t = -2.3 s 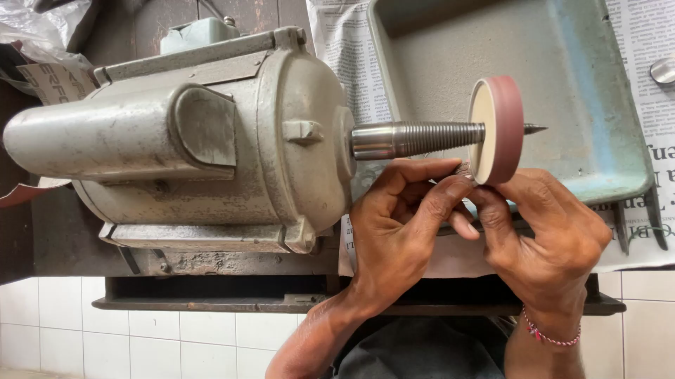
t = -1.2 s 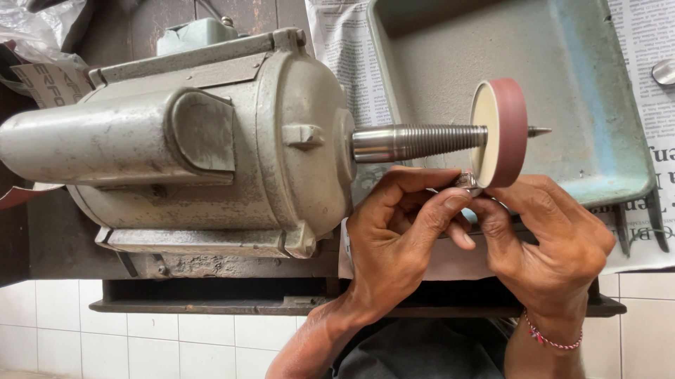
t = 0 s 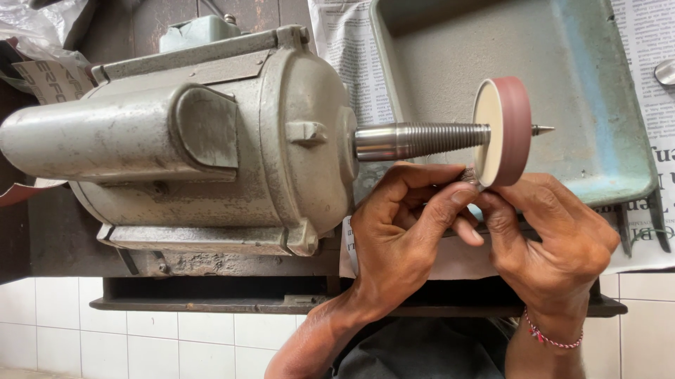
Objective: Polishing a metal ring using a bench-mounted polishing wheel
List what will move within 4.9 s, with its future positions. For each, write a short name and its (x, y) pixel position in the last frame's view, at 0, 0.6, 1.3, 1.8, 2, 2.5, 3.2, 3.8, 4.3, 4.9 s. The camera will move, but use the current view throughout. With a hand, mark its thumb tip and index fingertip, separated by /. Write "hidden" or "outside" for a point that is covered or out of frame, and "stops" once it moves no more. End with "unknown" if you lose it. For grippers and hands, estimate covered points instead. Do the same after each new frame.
left hand: (465, 190)/(462, 173) (461, 197)/(457, 179) (463, 194)/(456, 177) (465, 193)/(455, 176) (465, 189)/(455, 175) (467, 184)/(461, 172) (463, 194)/(455, 177) (465, 205)/(459, 182) (464, 194)/(454, 177) (465, 194)/(456, 177)

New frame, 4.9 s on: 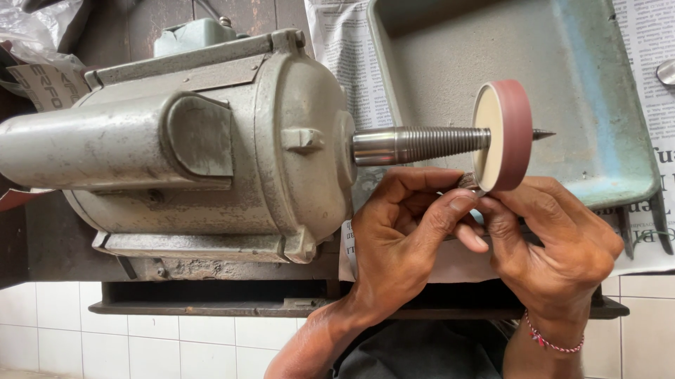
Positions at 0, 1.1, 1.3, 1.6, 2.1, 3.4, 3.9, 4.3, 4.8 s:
silver metal ring: (471, 184) (477, 207) (480, 207) (478, 205) (477, 196) (475, 191) (476, 188) (474, 184) (477, 190)
left hand: (466, 200)/(457, 182) (473, 230)/(460, 199) (472, 226)/(461, 198) (474, 222)/(462, 195) (470, 211)/(461, 189) (470, 202)/(462, 184) (467, 200)/(463, 181) (468, 197)/(461, 179) (466, 204)/(462, 183)
right hand: (503, 187)/(489, 192) (495, 210)/(494, 196) (496, 210)/(497, 199) (498, 205)/(496, 195) (494, 198)/(505, 195) (494, 192)/(503, 194) (495, 188)/(504, 190) (493, 184)/(502, 190) (499, 189)/(506, 191)

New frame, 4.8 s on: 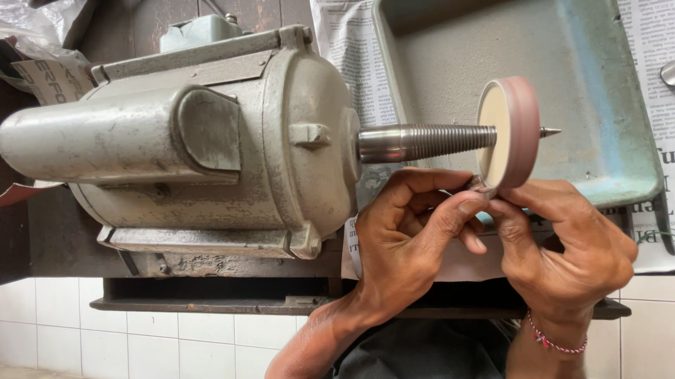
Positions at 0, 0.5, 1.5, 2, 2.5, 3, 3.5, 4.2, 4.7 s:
left hand: (471, 201)/(466, 180) (469, 205)/(463, 181) (472, 198)/(468, 177) (472, 195)/(465, 175) (471, 206)/(466, 182) (471, 202)/(465, 181) (471, 194)/(464, 173) (472, 216)/(460, 192) (470, 205)/(464, 184)

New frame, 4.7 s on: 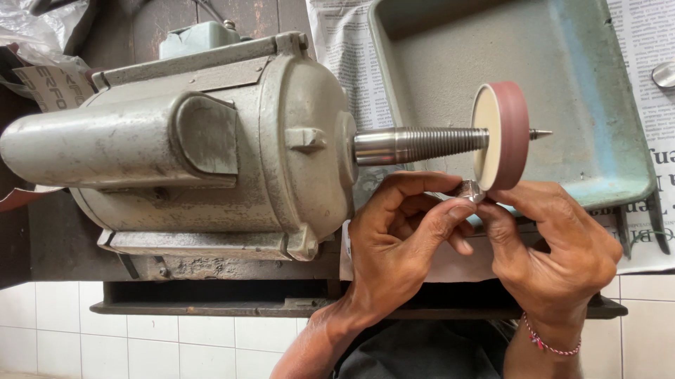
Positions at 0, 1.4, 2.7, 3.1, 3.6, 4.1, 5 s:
silver metal ring: (470, 192) (470, 183) (473, 189) (472, 187) (467, 178) (471, 201) (473, 192)
left hand: (463, 206)/(457, 185) (465, 195)/(458, 175) (466, 203)/(461, 183) (467, 199)/(459, 179) (466, 191)/(455, 174) (467, 221)/(452, 197) (464, 207)/(462, 181)

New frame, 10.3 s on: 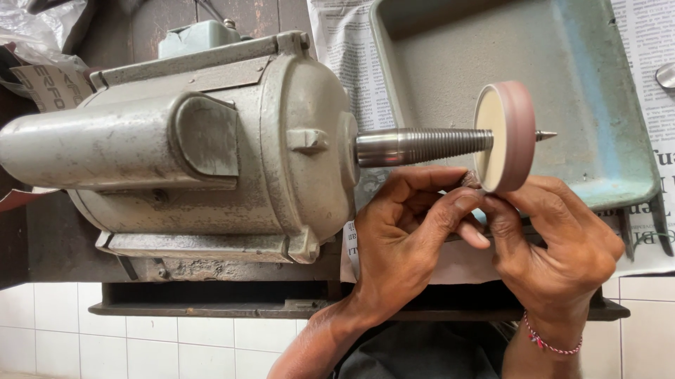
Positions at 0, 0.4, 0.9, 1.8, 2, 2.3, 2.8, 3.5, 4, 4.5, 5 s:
silver metal ring: (472, 182) (476, 188) (488, 223) (477, 192) (476, 190) (474, 187) (473, 184) (475, 189) (475, 185) (470, 182) (476, 206)
left hand: (471, 197)/(463, 177) (473, 201)/(465, 183) (479, 245)/(470, 213) (469, 208)/(464, 187) (473, 205)/(465, 187) (471, 203)/(466, 184) (471, 198)/(465, 180) (467, 207)/(464, 183) (473, 201)/(465, 181) (469, 196)/(463, 178) (481, 233)/(463, 209)
right hand: (501, 184)/(495, 191) (503, 189)/(497, 196) (503, 215)/(502, 206) (501, 192)/(498, 195) (501, 190)/(496, 190) (504, 189)/(497, 191) (499, 183)/(497, 188) (492, 192)/(494, 194) (504, 187)/(498, 188) (493, 184)/(488, 182) (497, 201)/(492, 199)

